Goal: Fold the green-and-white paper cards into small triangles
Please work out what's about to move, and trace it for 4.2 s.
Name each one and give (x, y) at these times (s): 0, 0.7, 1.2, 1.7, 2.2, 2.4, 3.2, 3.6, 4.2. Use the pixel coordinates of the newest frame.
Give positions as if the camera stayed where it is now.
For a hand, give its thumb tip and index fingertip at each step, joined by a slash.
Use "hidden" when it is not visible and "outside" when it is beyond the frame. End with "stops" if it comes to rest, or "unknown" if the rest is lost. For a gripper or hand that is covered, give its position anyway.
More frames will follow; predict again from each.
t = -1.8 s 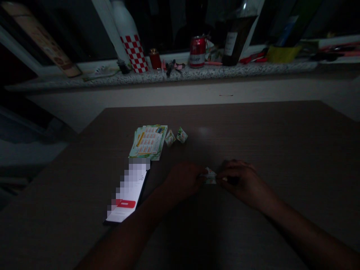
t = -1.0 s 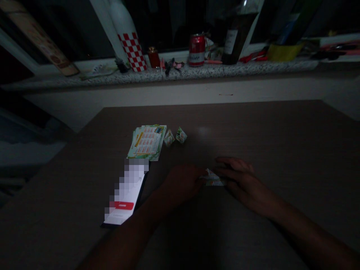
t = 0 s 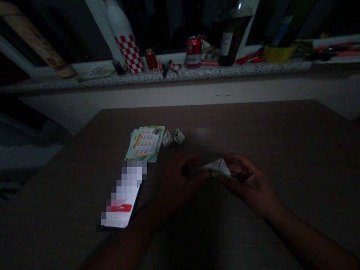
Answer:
folded green-and-white paper card: (217, 168) (218, 172) (224, 172) (224, 173) (224, 173) (224, 172) (226, 170) (224, 171) (215, 180)
left hand: (207, 174)/(199, 162) (215, 181)/(214, 179) (210, 183)/(206, 173) (210, 180)/(208, 177) (213, 181)/(208, 180) (212, 181)/(208, 178) (209, 178)/(199, 175) (212, 183)/(202, 171) (216, 188)/(217, 182)
right hand: (219, 176)/(221, 160) (222, 181)/(226, 166) (226, 181)/(232, 165) (225, 183)/(227, 168) (225, 183)/(226, 167) (225, 182)/(226, 167) (228, 178)/(226, 164) (226, 180)/(223, 165) (221, 188)/(217, 166)

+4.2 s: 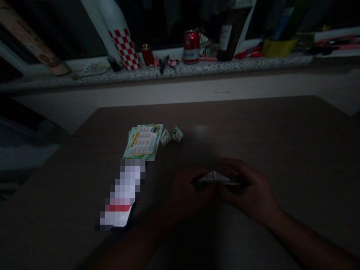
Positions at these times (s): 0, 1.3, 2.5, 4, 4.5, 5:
folded green-and-white paper card: (214, 178) (212, 177) (216, 191) (210, 183) (217, 181) (216, 177)
left hand: (215, 186)/(216, 180) (214, 186)/(213, 179) (221, 187)/(220, 191) (209, 170)/(209, 181) (219, 177)/(216, 184) (215, 174)/(212, 187)
right hand: (220, 186)/(216, 164) (233, 179)/(229, 163) (226, 183)/(228, 187) (215, 186)/(216, 188) (218, 178)/(225, 185) (213, 181)/(223, 188)

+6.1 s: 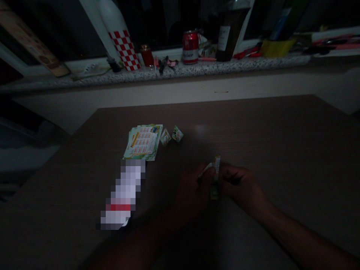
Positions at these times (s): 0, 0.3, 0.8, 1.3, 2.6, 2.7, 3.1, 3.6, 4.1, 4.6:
folded green-and-white paper card: (215, 174) (203, 164) (210, 166) (215, 185) (204, 193) (206, 193) (205, 191) (206, 190) (206, 190) (211, 170)
left hand: (213, 169)/(211, 182) (202, 161)/(202, 173) (209, 174)/(196, 148) (216, 189)/(214, 190) (216, 191)/(211, 193) (217, 191)/(212, 194) (217, 187)/(210, 191) (217, 186)/(211, 190) (216, 186)/(210, 191) (216, 182)/(212, 170)
right hand: (212, 183)/(220, 187) (210, 190)/(215, 191) (223, 173)/(222, 172) (223, 182)/(229, 192) (217, 189)/(228, 202) (217, 190)/(226, 201) (217, 188)/(224, 198) (219, 186)/(224, 196) (219, 183)/(230, 198) (225, 170)/(228, 182)

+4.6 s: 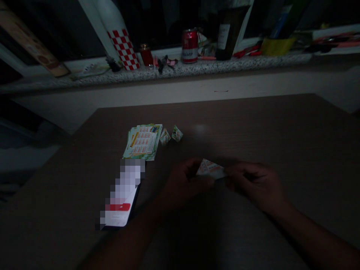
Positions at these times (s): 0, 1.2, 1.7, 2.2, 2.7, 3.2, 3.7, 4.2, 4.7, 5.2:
folded green-and-white paper card: (210, 170) (228, 176) (231, 180) (230, 177) (229, 177) (215, 165) (211, 161) (211, 163) (210, 167) (209, 169)
left hand: (216, 182)/(211, 170) (205, 169)/(207, 179) (213, 182)/(213, 188) (213, 183)/(214, 187) (213, 182)/(217, 187) (202, 170)/(201, 171) (200, 167)/(200, 165) (201, 168)/(200, 168) (202, 171)/(202, 171) (210, 177)/(207, 171)
right hand: (225, 170)/(227, 182) (220, 180)/(220, 180) (216, 184)/(219, 188) (216, 185)/(219, 186) (215, 185)/(218, 186) (221, 176)/(219, 157) (224, 168)/(221, 161) (223, 169)/(220, 164) (221, 173)/(215, 167) (221, 176)/(213, 165)

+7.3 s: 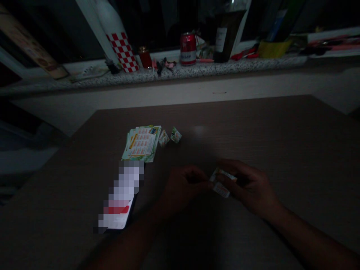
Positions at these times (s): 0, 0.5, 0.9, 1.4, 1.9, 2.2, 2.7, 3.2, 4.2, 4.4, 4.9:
folded green-and-white paper card: (222, 184) (216, 173) (211, 184) (206, 183) (206, 183) (205, 186) (208, 191) (210, 190) stops
left hand: (213, 185)/(207, 184) (209, 178)/(200, 174) (206, 172)/(208, 171) (203, 170)/(203, 172) (203, 170)/(202, 172) (203, 173)/(203, 173) (207, 177)/(209, 181) (206, 177)/(208, 179) (205, 178)/(206, 178) (204, 178)/(204, 179) (206, 179)/(204, 181)
right hand: (220, 176)/(215, 165) (222, 174)/(220, 161) (218, 183)/(217, 167) (208, 192)/(207, 183) (207, 191)/(205, 183) (207, 184)/(208, 183) (210, 183)/(207, 182) (213, 180)/(212, 183) (216, 180)/(216, 181) stops

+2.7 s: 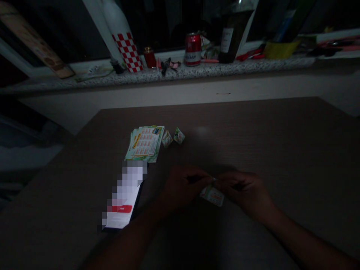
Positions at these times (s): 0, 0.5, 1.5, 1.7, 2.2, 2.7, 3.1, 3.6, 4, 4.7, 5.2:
folded green-and-white paper card: (213, 193) (215, 192) (216, 189) (214, 190) (216, 189) (215, 187) (215, 185) (216, 180) (216, 185) stops
left hand: (212, 179)/(213, 183) (211, 179)/(212, 181) (210, 180)/(210, 180) (209, 180)/(208, 181) (210, 181)/(208, 183) (211, 179)/(211, 183) (210, 178)/(211, 179) (212, 181)/(207, 181) (217, 186)/(216, 183) (215, 183)/(208, 189) (210, 177)/(213, 179)
right hand: (214, 185)/(211, 184) (218, 182)/(216, 186) (221, 183)/(221, 183) (220, 182)/(220, 182) (221, 181)/(222, 183) (220, 182)/(221, 183) (218, 182)/(215, 179) (221, 175)/(220, 174) (221, 178)/(220, 180) (218, 183)/(227, 191) (220, 183)/(220, 186)

